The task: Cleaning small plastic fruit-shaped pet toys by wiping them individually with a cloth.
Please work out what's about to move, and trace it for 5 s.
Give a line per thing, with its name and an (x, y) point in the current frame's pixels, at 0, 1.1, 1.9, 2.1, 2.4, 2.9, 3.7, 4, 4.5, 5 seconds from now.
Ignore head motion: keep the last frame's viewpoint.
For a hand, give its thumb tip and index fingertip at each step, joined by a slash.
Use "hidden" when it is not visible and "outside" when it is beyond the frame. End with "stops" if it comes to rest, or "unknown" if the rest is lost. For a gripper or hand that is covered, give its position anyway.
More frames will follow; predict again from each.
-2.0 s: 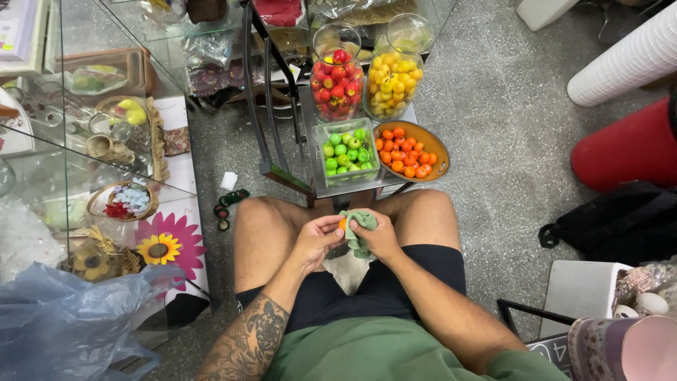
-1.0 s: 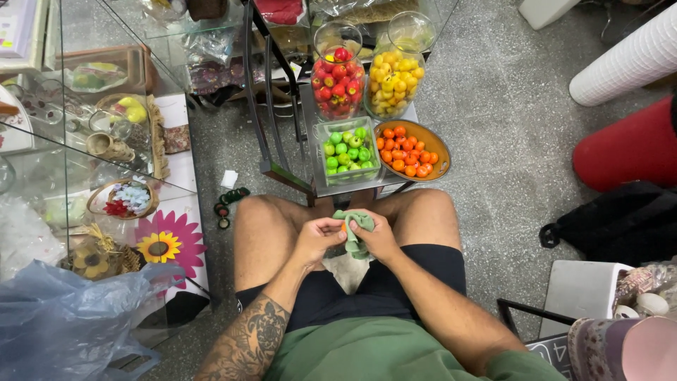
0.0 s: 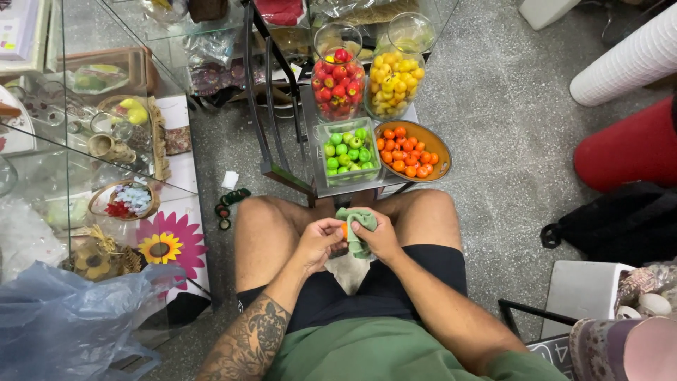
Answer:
left hand: (343, 229)/(344, 224) (345, 230)/(343, 225) (336, 226)/(339, 220) (341, 233)/(341, 222) (336, 228)/(340, 220) (335, 225)/(339, 220) (337, 227)/(333, 218) (336, 223)/(337, 218) (339, 223)/(343, 219) (340, 225)/(334, 215)
right hand: (348, 225)/(348, 213) (345, 230)/(353, 217) (338, 237)/(344, 220) (338, 241)/(343, 222) (342, 239)/(342, 221) (342, 235)/(342, 220) (338, 235)/(341, 220) (339, 235)/(342, 218) (342, 237)/(347, 221) (355, 231)/(365, 227)

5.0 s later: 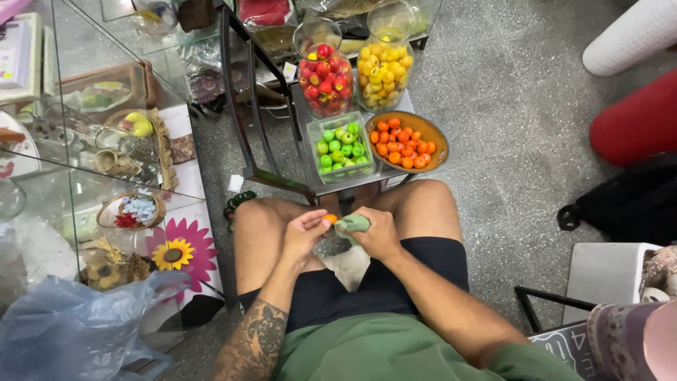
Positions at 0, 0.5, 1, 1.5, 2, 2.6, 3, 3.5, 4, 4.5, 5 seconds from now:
green cloth: (353, 223) (348, 247) (347, 250) (347, 254) (347, 253) (344, 256) (348, 258) (347, 257) (347, 256) (347, 258) (357, 249)
small orange plastic fruit: (330, 219) (365, 190) (420, 162) hidden hidden hidden hidden hidden hidden hidden hidden
left hand: (331, 222)/(326, 212) (371, 197)/(369, 184) (425, 169)/(425, 159) (359, 145)/(362, 132) (352, 154)/(354, 140) (400, 134)/(396, 136) (400, 136)/(399, 136) (398, 141)/(397, 141) (403, 140)/(406, 138) (404, 140)/(401, 141) (370, 176)/(370, 149)
right hand: (341, 228)/(350, 224) (346, 261)/(349, 248) (348, 260)/(360, 256) (357, 264)/(354, 255) (357, 264)/(353, 254) (355, 267)/(350, 254) (353, 265)/(355, 253) (354, 265)/(355, 257) (355, 265)/(353, 255) (352, 264)/(355, 258) (355, 251)/(343, 229)

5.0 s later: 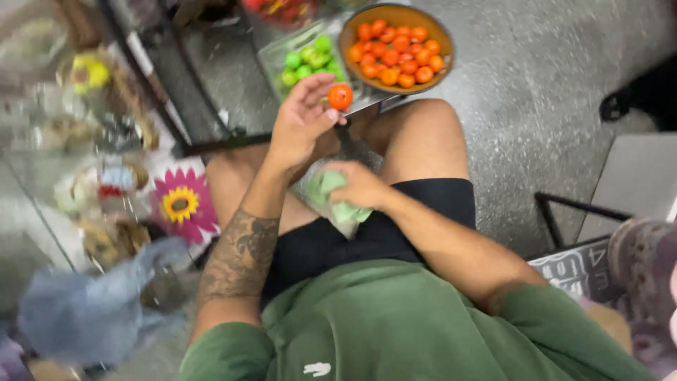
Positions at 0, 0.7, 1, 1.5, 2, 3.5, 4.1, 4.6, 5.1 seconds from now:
green cloth: (338, 195) (314, 168) (312, 175) stops
small orange plastic fruit: (340, 96) (305, 160) (310, 159) (316, 157) hidden (312, 156) stops
left hand: (335, 117)/(330, 77) (303, 166)/(305, 152) (309, 161)/(314, 151) (313, 157)/(317, 148) (310, 157)/(316, 149) (305, 155)/(314, 149) stops
right hand: (336, 198)/(321, 174) (302, 176)/(309, 158) (305, 175)/(302, 160) (300, 178)/(300, 159) (300, 178)/(298, 162) (299, 177)/(292, 158) (304, 173)/(305, 154) (299, 177)/(297, 161) (302, 176)/(300, 157)

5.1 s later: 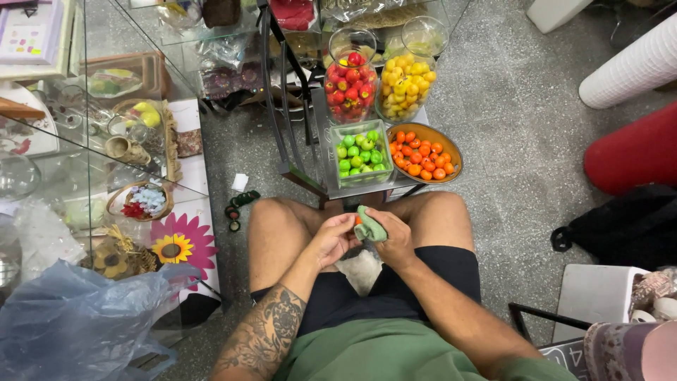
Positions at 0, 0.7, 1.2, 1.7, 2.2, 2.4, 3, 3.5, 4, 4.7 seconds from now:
green cloth: (369, 225) (369, 225) (367, 226) (367, 224) (367, 224) (366, 224) (366, 224) (366, 223) (380, 209) (380, 215)
small orange plastic fruit: (358, 220) (356, 219) (356, 220) (355, 219) (355, 219) (354, 219) (354, 218) (354, 217) (351, 206) (353, 212)
left hand: (354, 216)/(361, 216) (352, 215)/(358, 214) (353, 215)/(358, 215) (353, 215)/(359, 214) (352, 215)/(360, 215) (351, 213)/(356, 213) (351, 214)/(357, 214) (350, 214)/(358, 214) (349, 208)/(348, 197) (349, 213)/(350, 202)
right hand: (365, 225)/(366, 210) (365, 224)/(365, 209) (362, 225)/(362, 210) (362, 226)/(363, 209) (362, 223)/(363, 208) (362, 224)/(362, 209) (360, 225)/(362, 209) (360, 222)/(362, 206) (382, 206)/(386, 192) (372, 226)/(379, 198)

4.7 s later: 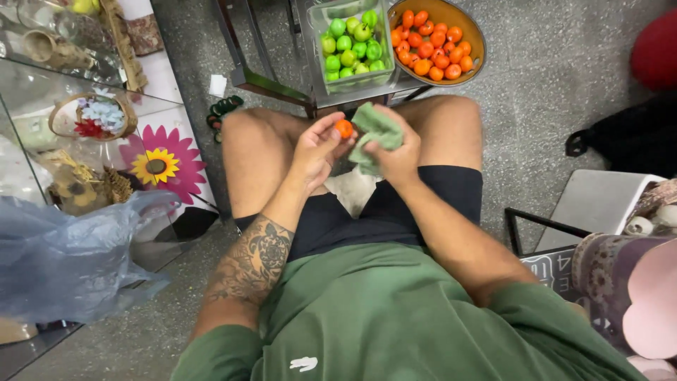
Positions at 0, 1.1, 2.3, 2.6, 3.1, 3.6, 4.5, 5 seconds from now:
green cloth: (373, 135) (349, 188) (369, 156) (334, 168) (341, 171) (342, 176) (342, 168) (342, 164)
small orange plastic fruit: hidden hidden (334, 140) (330, 149) hidden hidden (337, 156) (339, 153)
left hand: (338, 131)/(339, 115) (429, 42)/(429, 42) (336, 148)/(324, 129) (334, 156)/(327, 142) (339, 153)/(336, 145) (337, 152)/(335, 149) (335, 152)/(336, 144) (333, 151)/(337, 140)
right hand: (362, 150)/(374, 113) (349, 180)/(363, 177) (391, 141)/(375, 117) (338, 171)/(334, 126) (334, 168)/(337, 144) (336, 167)/(342, 155) (334, 168)/(339, 151) (333, 164)/(340, 144)

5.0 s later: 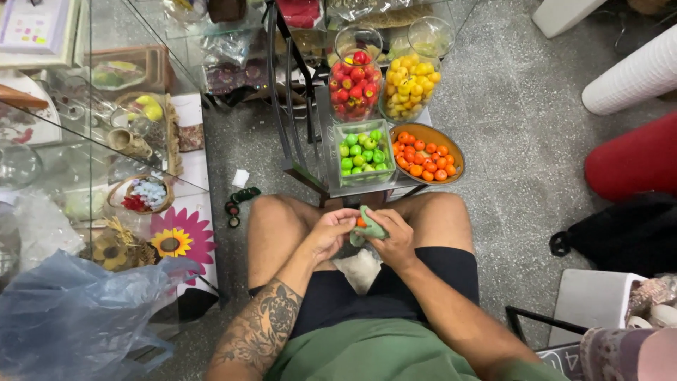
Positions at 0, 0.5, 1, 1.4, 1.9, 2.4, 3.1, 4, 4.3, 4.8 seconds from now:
green cloth: (367, 226) (367, 226) (367, 225) (368, 225) (367, 227) (372, 228) (371, 230) (370, 225) (381, 226) (374, 227)
small orange plastic fruit: (361, 222) (360, 224) (358, 222) (359, 221) (359, 225) (361, 215) hidden (359, 220) (367, 220) (416, 162)
left hand: (356, 220)/(359, 211) (357, 218)/(361, 211) (356, 220)/(360, 209) (356, 216)/(363, 210) (357, 220)/(359, 213) (356, 216)/(358, 207) (364, 226)/(367, 210) (353, 218)/(358, 212) (365, 223)/(365, 212) (417, 173)/(420, 154)
right hand: (360, 227)/(366, 210) (359, 228)/(366, 211) (360, 226)/(366, 211) (361, 225)/(366, 211) (361, 225)/(364, 213) (368, 215)/(374, 210) (375, 209)/(371, 209) (360, 217)/(363, 210) (379, 202)/(379, 205) (364, 231)/(367, 227)

